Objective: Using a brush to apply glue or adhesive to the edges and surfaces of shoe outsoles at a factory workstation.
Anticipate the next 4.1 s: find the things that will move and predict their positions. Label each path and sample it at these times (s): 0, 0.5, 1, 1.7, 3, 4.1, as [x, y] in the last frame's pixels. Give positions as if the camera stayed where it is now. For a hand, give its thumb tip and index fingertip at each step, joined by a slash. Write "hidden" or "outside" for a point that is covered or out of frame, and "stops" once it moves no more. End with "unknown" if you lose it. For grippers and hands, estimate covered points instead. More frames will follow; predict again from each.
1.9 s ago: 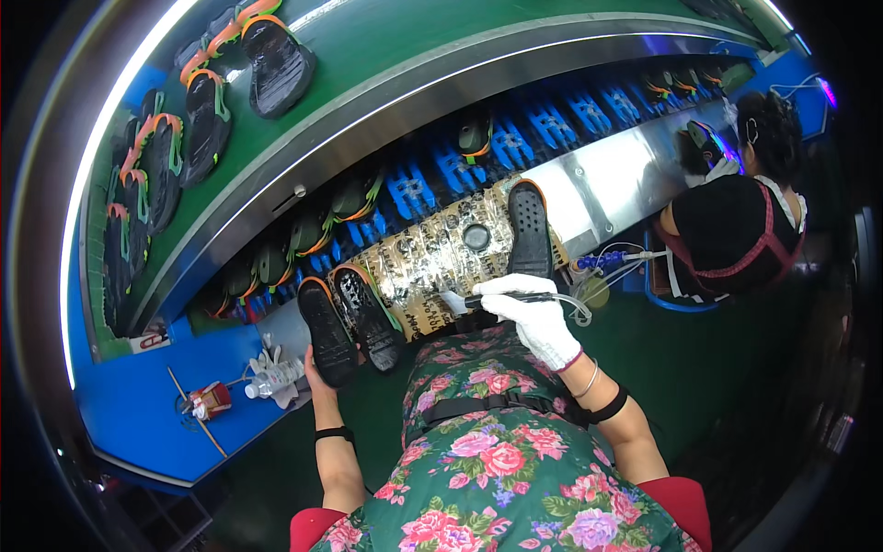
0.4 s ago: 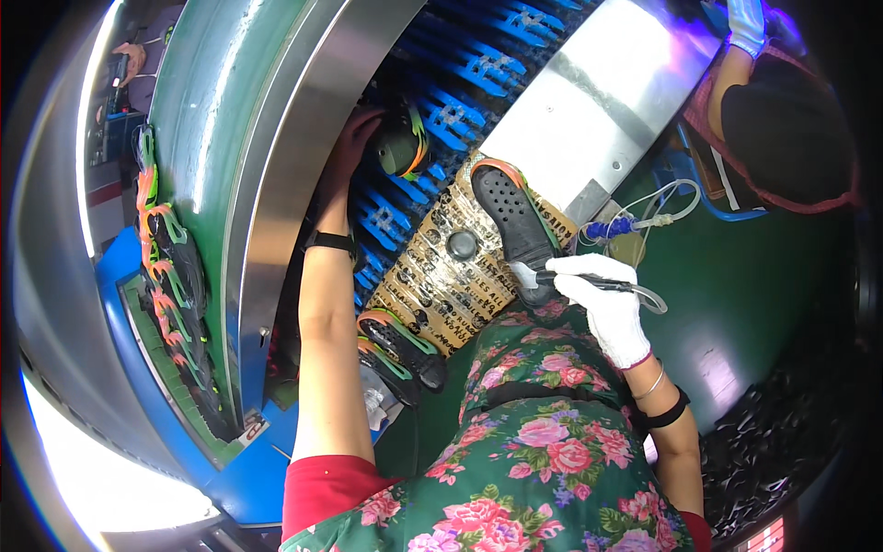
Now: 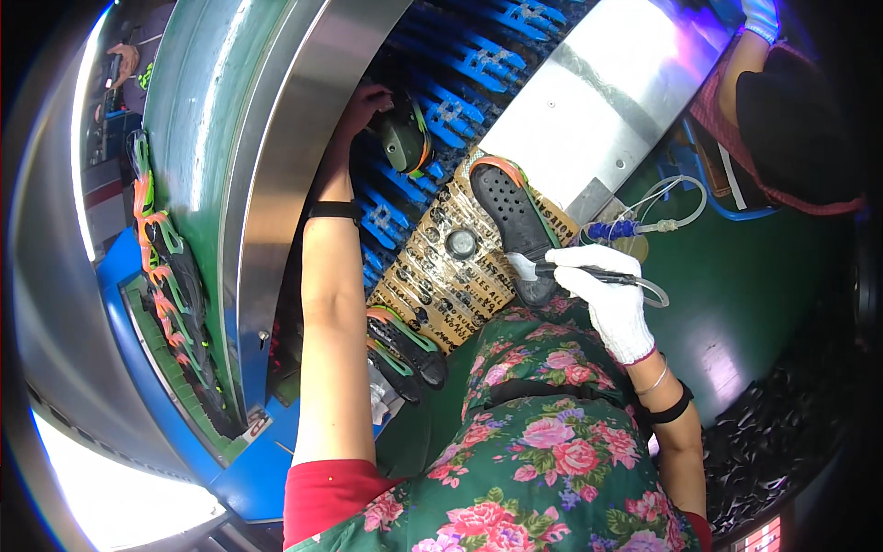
glue brush with feed tube: [549, 269] [539, 268] [540, 275] [573, 248] [399, 427] [379, 351]
black outsole with orange heel: hidden hidden outside [222, 292] [413, 410] [431, 353]
left hand: [390, 97]/[391, 90] [410, 121]/[404, 92] outside [201, 367]/[187, 366] [355, 368]/[443, 361] [375, 358]/[446, 287]
right hand: [564, 276]/[556, 258] [557, 272]/[549, 257] [559, 277]/[550, 260] [598, 252]/[594, 236] [419, 438]/[401, 421] [442, 405]/[405, 402]

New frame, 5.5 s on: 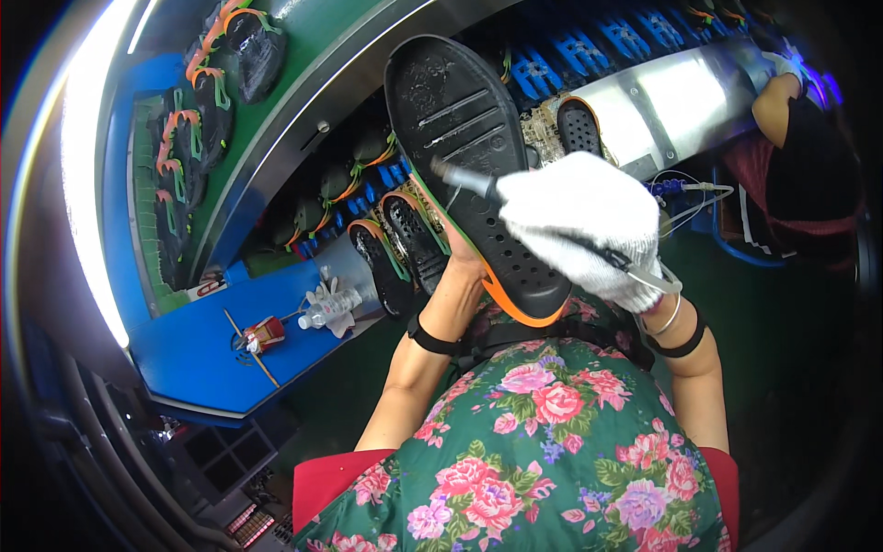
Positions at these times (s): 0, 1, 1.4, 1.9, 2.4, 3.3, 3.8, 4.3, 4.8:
glue brush with feed tube: [499, 189] [501, 169] [515, 178] [511, 223] [518, 227] [544, 235] [544, 237] [536, 229] [544, 228]
black outsole with orange heel: [472, 172] [459, 142] [461, 137] [448, 125] [444, 126] [451, 106] [444, 97] [446, 97] [453, 90]
left hand: [415, 186]/[498, 157] [387, 151]/[496, 120] [397, 148]/[519, 131] [369, 152]/[498, 105] [358, 157]/[496, 113] [410, 129]/[508, 108] [367, 132]/[501, 97] [354, 139]/[502, 90] [358, 131]/[511, 87]
right hand: [525, 236]/[509, 219] [530, 219]/[515, 198] [545, 220]/[535, 196] [541, 260]/[524, 244] [546, 263]/[535, 247] [571, 264]/[571, 248] [567, 274]/[557, 250] [563, 271]/[553, 252] [571, 263]/[571, 250]

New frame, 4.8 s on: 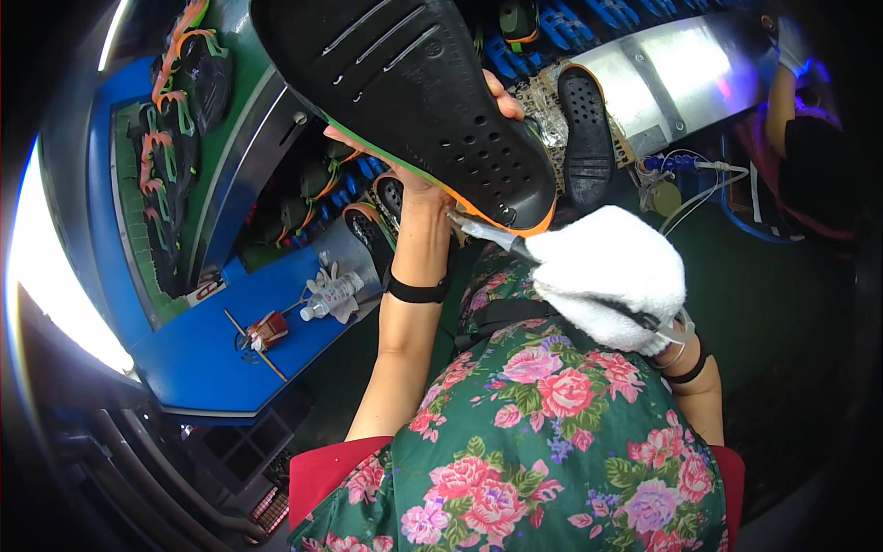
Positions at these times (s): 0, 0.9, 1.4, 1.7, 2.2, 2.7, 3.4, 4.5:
glue brush with feed tube: [520, 247] [537, 270] [553, 223] [555, 262] [591, 201] [605, 173] [599, 177] [464, 204]
black outsole with orange heel: [411, 91] [434, 96] [526, 97] [571, 111] [558, 106] [565, 147] [560, 157] [470, 167]
left hand: [317, 148]/[478, 81] [322, 129]/[485, 76] [363, 61]/[551, 45] [416, 55]/[561, 63] [466, 76]/[564, 86] [547, 158]/[575, 154] [501, 176]/[554, 160] [424, 194]/[504, 156]
right hand: [552, 284]/[549, 275] [570, 284]/[569, 271] [579, 269]/[569, 257] [590, 287]/[568, 268] [615, 220]/[614, 201] [627, 191]/[624, 171] [618, 205]/[618, 186] [491, 231]/[472, 228]

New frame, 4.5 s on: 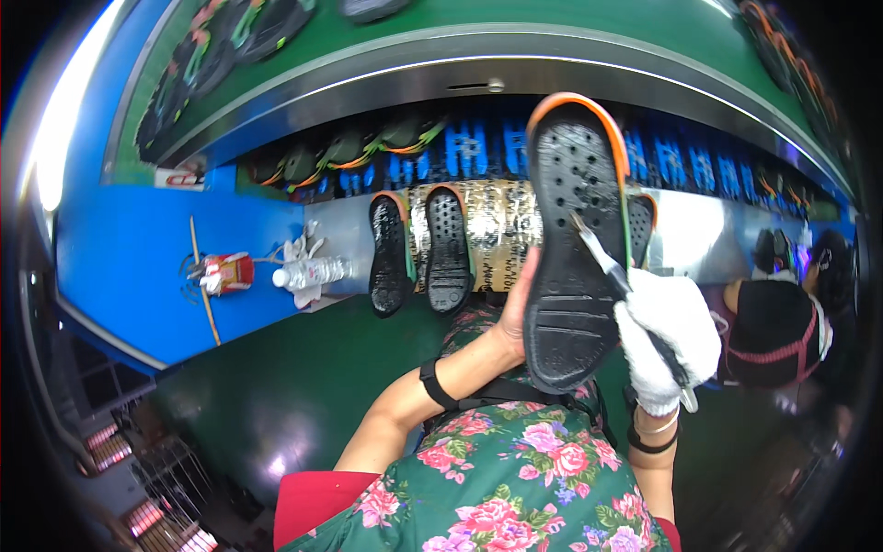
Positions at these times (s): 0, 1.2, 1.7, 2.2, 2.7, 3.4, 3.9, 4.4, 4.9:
glue brush with feed tube: [620, 279] [650, 245] [660, 280] [649, 290] [636, 338] [638, 331] [648, 326] [633, 344] [641, 335]
black outsole with orange heel: [574, 241] [633, 219] [654, 209] [688, 217] [673, 223] [703, 258] [723, 276] [736, 276] [702, 229]
left hand: [526, 240]/[597, 248] [548, 223]/[611, 237] [561, 197]/[633, 208] [603, 188]/[663, 194] [574, 174]/[665, 196] [586, 182]/[677, 217] [629, 200]/[661, 226] [644, 204]/[669, 229] [618, 181]/[651, 200]
right hand: [621, 308]/[631, 301] [646, 303]/[659, 279] [656, 318]/[673, 301] [639, 336]/[649, 326] [638, 365]/[655, 359] [644, 359]/[655, 349] [650, 358]/[657, 353] [637, 378]/[642, 368] [650, 358]/[660, 348]

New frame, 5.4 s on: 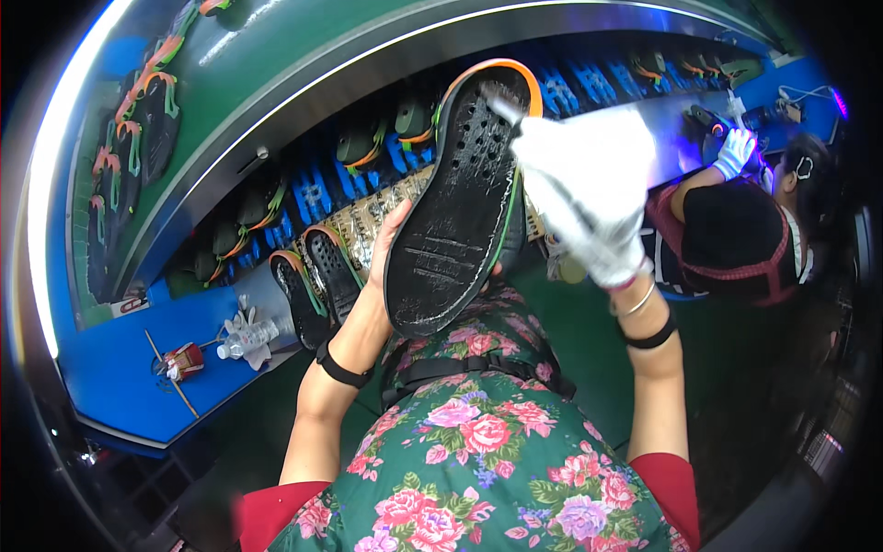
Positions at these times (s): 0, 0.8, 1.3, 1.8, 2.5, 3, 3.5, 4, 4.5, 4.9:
glue brush with feed tube: [524, 127] [512, 276] [484, 280] [527, 273] [588, 252] [458, 257] [460, 248] [447, 165] [398, 217] [384, 259]
black outsole with orange heel: [458, 204] [268, 107] [252, 47] [239, 44] stops
black outsole with orange heel: hidden outside outside outside [357, 26] [413, 286] [428, 272] [430, 263] [424, 253] [416, 230]
left hand: [397, 192]/[481, 198] [185, 148]/[309, 55] [215, 77]/[263, 26] outside [234, 74]/[224, 58] [359, 176]/[395, 181] [344, 228]/[463, 234] [342, 244]/[447, 215] [344, 246]/[433, 204] [344, 242]/[412, 219]
right hand: [537, 168]/[526, 144] [533, 284]/[528, 264] [496, 286]/[493, 267] [536, 282]/[535, 264] [598, 267]/[601, 247] [484, 276]/[486, 241] [484, 274]/[484, 242] [460, 253]/[455, 223] [438, 296]/[426, 271] [428, 323]/[411, 303]

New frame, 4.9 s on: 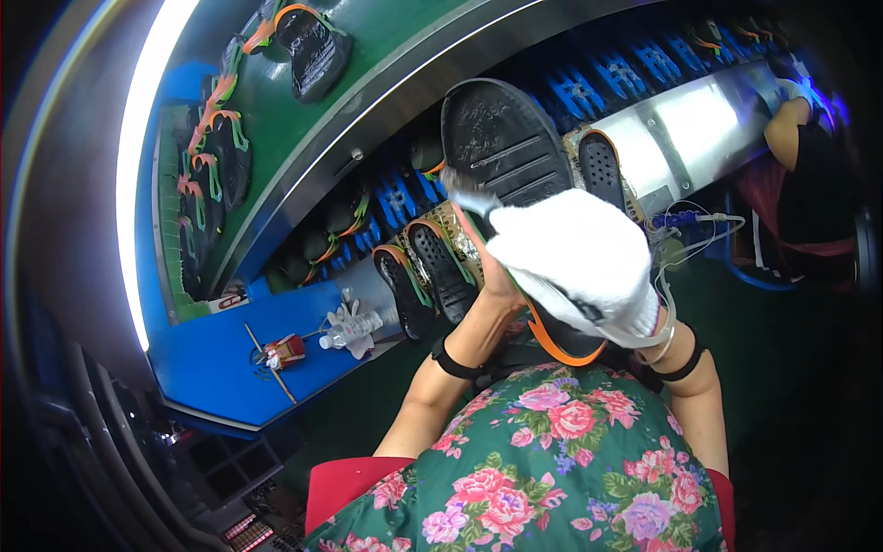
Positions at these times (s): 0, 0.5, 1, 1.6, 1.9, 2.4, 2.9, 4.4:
glue brush with feed tube: [494, 213] [523, 200] [512, 258] [529, 267] [535, 268] [549, 263] [561, 260] [586, 268]
black outsole with orange heel: [513, 200] [501, 205] [482, 189] [474, 174] [470, 168] [460, 154] [459, 141] [486, 121]
left hand: [446, 223]/[508, 191] [427, 211]/[500, 176] [412, 192]/[529, 170] [382, 193]/[510, 150] [372, 197]/[503, 143] [360, 204]/[489, 123] [356, 205]/[490, 117] [372, 208]/[544, 120]
right hand: [537, 270]/[522, 246] [550, 256]/[533, 234] [542, 287]/[525, 278] [557, 305]/[541, 293] [562, 301]/[550, 289] [570, 294]/[570, 282] [581, 291]/[577, 272] [603, 302]/[606, 290]

